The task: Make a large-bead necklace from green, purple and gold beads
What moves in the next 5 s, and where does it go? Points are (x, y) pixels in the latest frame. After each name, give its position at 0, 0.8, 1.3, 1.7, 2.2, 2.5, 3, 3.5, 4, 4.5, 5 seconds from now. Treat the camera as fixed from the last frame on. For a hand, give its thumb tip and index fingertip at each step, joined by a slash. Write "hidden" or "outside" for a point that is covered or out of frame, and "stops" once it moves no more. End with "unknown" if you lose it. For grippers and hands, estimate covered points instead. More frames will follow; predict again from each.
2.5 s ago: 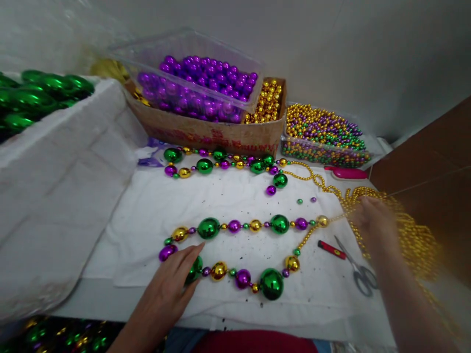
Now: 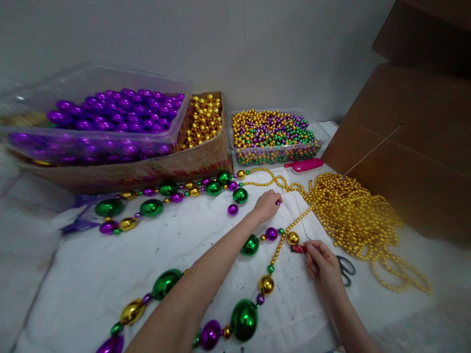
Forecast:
long thin beading needle: (302, 222) (301, 220) (281, 224) (279, 227) (281, 232) (285, 218) (265, 234) (260, 235) (258, 245) stops
small purple bead: (278, 202) (276, 202) (267, 200) (265, 203) (274, 217) (294, 239) (282, 252) (277, 258) (272, 265) (274, 267) (267, 256)
medium purple bead: (233, 210) (233, 210) (233, 210) (233, 210) (233, 210) (233, 210) (236, 212) (237, 213) (242, 217) stops
medium gold bead: (293, 238) (293, 239) (288, 243) (286, 245) (284, 252) (285, 254) (286, 254) (282, 258) (280, 263) (281, 266) hidden
left hand: (277, 204)/(281, 204) (277, 206)/(282, 206) (265, 201)/(270, 198) (262, 202)/(266, 203) (272, 214)/(273, 212) (233, 201)/(232, 200) (238, 210)/(238, 207) (232, 213)/(236, 206) (239, 217)/(241, 209) (243, 222)/(238, 208) (248, 223)/(225, 199)
right hand: (309, 245)/(306, 246) (308, 246)/(304, 247) (296, 253)/(291, 255) (294, 255)/(289, 254) (292, 248)/(289, 251) (297, 246)/(294, 250) (285, 258)/(282, 262) (281, 266)/(277, 269) (276, 273)/(273, 279) (277, 275)/(273, 280) (271, 263)/(269, 268)

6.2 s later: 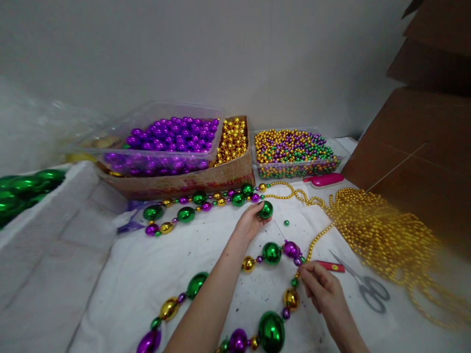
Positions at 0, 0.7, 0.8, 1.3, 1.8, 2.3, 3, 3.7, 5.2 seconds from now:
long thin beading needle: (282, 235) (278, 239) (279, 239) (281, 240) (281, 241) (282, 241) (290, 243) hidden (288, 243)
small purple bead: (297, 261) (294, 264) (294, 263) (293, 258) (292, 257) (292, 256) (310, 267) (301, 234) hidden
medium purple bead: (291, 249) (286, 253) (286, 252) (285, 247) (285, 246) (285, 246) (301, 256) (293, 223) (260, 215)
large green bead: (265, 210) (264, 215) (265, 216) (270, 225) (270, 225) (273, 228) (261, 218) (273, 229) (273, 229)
medium gold bead: hidden hidden hidden hidden hidden hidden (308, 280) (311, 265) (312, 272)
left hand: (264, 203)/(264, 205) (264, 214)/(263, 210) (266, 215)/(262, 209) (275, 228)/(262, 211) (276, 229)/(263, 211) (280, 232)/(266, 213) (268, 218)/(257, 206) (302, 223)/(291, 215) (272, 215)/(266, 212)
right hand: (301, 268)/(299, 276) (297, 271)/(295, 279) (297, 270)/(294, 277) (295, 265)/(293, 268) (294, 264)/(293, 268) (295, 263)/(293, 268) (312, 273)/(311, 278) (306, 239)/(306, 244) (315, 271)/(312, 274)

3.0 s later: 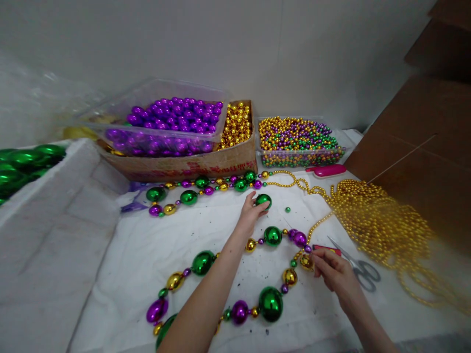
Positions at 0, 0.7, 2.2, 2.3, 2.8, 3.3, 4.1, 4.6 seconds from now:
green, purple and gold bead necklace: (272, 236) (268, 234) (273, 236) (273, 236) (273, 236) (250, 244) (273, 237) (272, 237)
long thin beading needle: (291, 227) hidden (289, 227) (289, 227) (300, 220) (307, 223) (290, 234) (289, 234)
small purple bead: (308, 249) (303, 219) hidden hidden (295, 210) (312, 236) (304, 255) (302, 255)
medium purple bead: (300, 239) (295, 208) (263, 199) (263, 199) (256, 203) (265, 209) hidden hidden
large green bead: (263, 203) (276, 213) (276, 213) (276, 213) (276, 213) (298, 215) (271, 203) (271, 207)
medium gold bead: (306, 261) (310, 246) (311, 254) (310, 254) (309, 257) (309, 257) (305, 260) (304, 260)
left hand: (271, 203)/(259, 192) (304, 208)/(293, 201) (275, 199)/(269, 197) (275, 200)/(269, 196) (267, 204)/(261, 205) (303, 219)/(295, 208) (264, 200)/(268, 200) (269, 206)/(268, 202)
right hand: (311, 254)/(309, 260) (308, 223)/(307, 228) (315, 252)/(310, 255) (315, 253)/(311, 256) (312, 243)/(310, 249) (317, 242)/(314, 246) (309, 261)/(305, 268) (307, 260)/(302, 268)

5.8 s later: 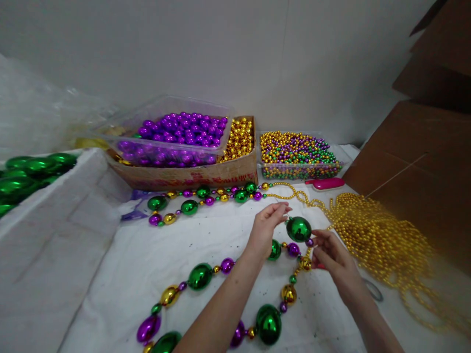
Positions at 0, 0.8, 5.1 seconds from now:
green, purple and gold bead necklace: (274, 250) (274, 246) (238, 246)
long thin beading needle: (288, 219) (312, 190) hidden
small purple bead: (310, 242) hidden (292, 241)
large green bead: (299, 229) (327, 228) (301, 246)
medium gold bead: (306, 263) (314, 242) (282, 242)
left hand: (286, 207)/(291, 209) (306, 176)/(310, 176) (178, 266)/(181, 263)
right hand: (315, 245)/(315, 234) (319, 207)/(319, 210) (326, 227)/(323, 230)

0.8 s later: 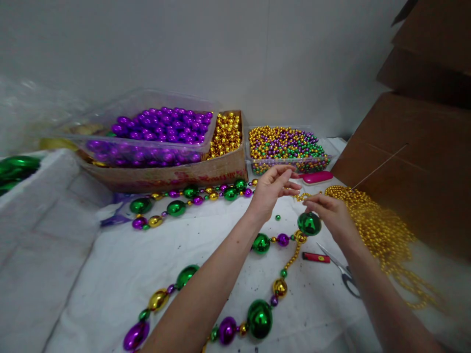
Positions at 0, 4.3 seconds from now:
green, purple and gold bead necklace: (261, 243) (227, 245)
large green bead: (310, 224) (294, 235)
medium gold bead: (301, 236) (273, 237)
left hand: (291, 171)/(295, 171) (164, 271)/(168, 267)
right hand: (306, 202)/(305, 205) (314, 220)/(312, 223)

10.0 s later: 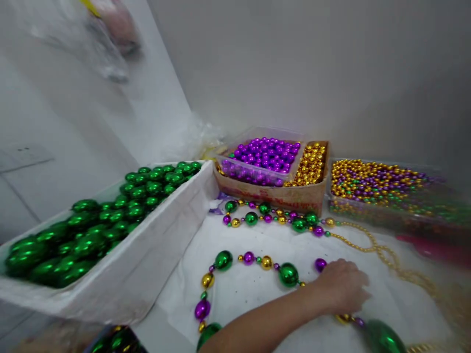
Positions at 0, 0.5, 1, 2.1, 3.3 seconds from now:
long thin beading needle: hidden hidden (434, 326) (337, 299) (319, 318)
small gold bead: hidden hidden hidden (307, 273) (298, 271)
left hand: (371, 298)/(366, 292) (341, 240)/(341, 240) (353, 190)/(349, 184) (305, 275)/(309, 269) (297, 270)/(301, 266)

